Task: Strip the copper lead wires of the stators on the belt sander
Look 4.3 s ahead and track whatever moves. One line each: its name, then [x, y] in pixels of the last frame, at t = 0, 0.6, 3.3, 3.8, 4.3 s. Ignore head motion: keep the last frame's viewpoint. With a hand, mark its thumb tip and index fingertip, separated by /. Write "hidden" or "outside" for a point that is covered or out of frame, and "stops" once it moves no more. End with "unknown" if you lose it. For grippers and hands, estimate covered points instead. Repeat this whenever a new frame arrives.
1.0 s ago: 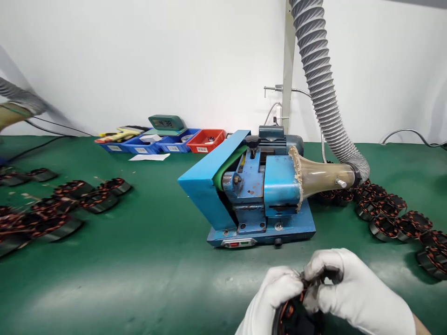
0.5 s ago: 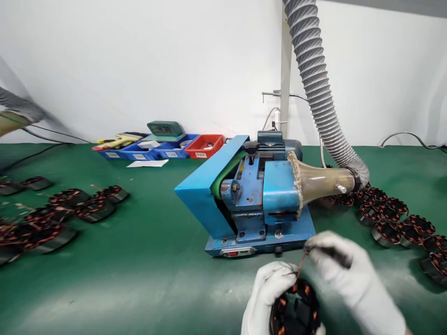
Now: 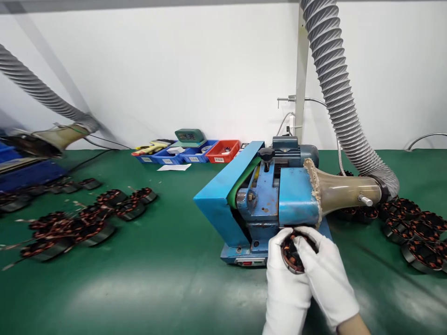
copper-wound stator ring: [298, 252] [302, 263] hidden hidden [303, 255]
left hand: [313, 253]/[290, 232] [315, 269]/[294, 245] unknown
right hand: [297, 234]/[287, 233] [300, 248]/[292, 242] [370, 276]/[354, 269] [349, 248]/[344, 241] [301, 240]/[294, 235]

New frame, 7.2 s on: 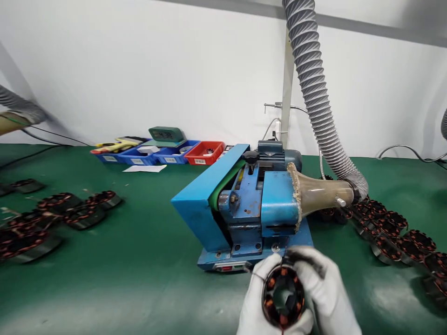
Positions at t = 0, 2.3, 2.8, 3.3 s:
copper-wound stator ring: [284, 297] outside [286, 298] [281, 256]
left hand: [289, 275]/[281, 261] [293, 330]/[284, 283] [299, 305]/[281, 265] [295, 260]/[282, 237]
right hand: [295, 256]/[292, 244] [302, 296]/[298, 281] [290, 277]/[285, 263] [283, 244]/[277, 237]

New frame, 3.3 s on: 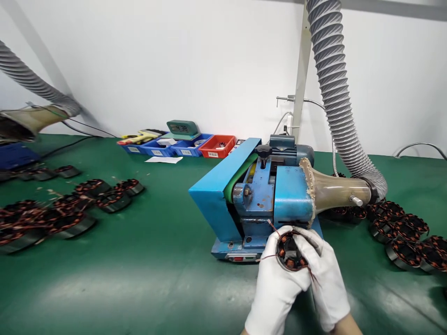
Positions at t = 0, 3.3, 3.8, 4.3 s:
copper-wound stator ring: [405, 255] [405, 255] [405, 255] [327, 318]
right hand: [295, 239]/[289, 232] [341, 288]/[331, 285] [394, 254]/[400, 242] outside/[324, 332]

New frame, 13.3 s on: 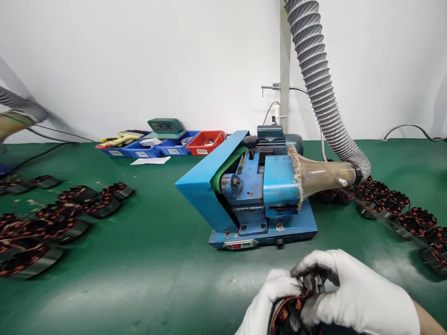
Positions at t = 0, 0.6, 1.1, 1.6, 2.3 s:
copper-wound stator ring: [293, 321] [286, 307] [286, 303] [289, 276] [286, 252]
left hand: [301, 324]/[301, 294] [291, 314]/[289, 279] unknown
right hand: [300, 311]/[286, 298] [294, 273]/[295, 276] [301, 277]/[297, 251] [292, 255]/[291, 238] [286, 234]/[277, 229]

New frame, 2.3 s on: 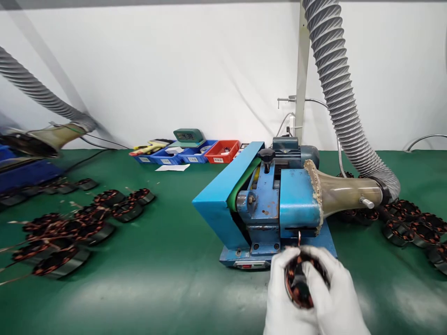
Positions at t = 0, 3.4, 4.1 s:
copper-wound stator ring: [306, 280] [326, 331] [306, 256]
left hand: [311, 267]/[297, 252] outside/[315, 280] [307, 244]/[301, 242]
right hand: [305, 259]/[295, 250] [334, 276]/[331, 261] [306, 243]/[298, 242]

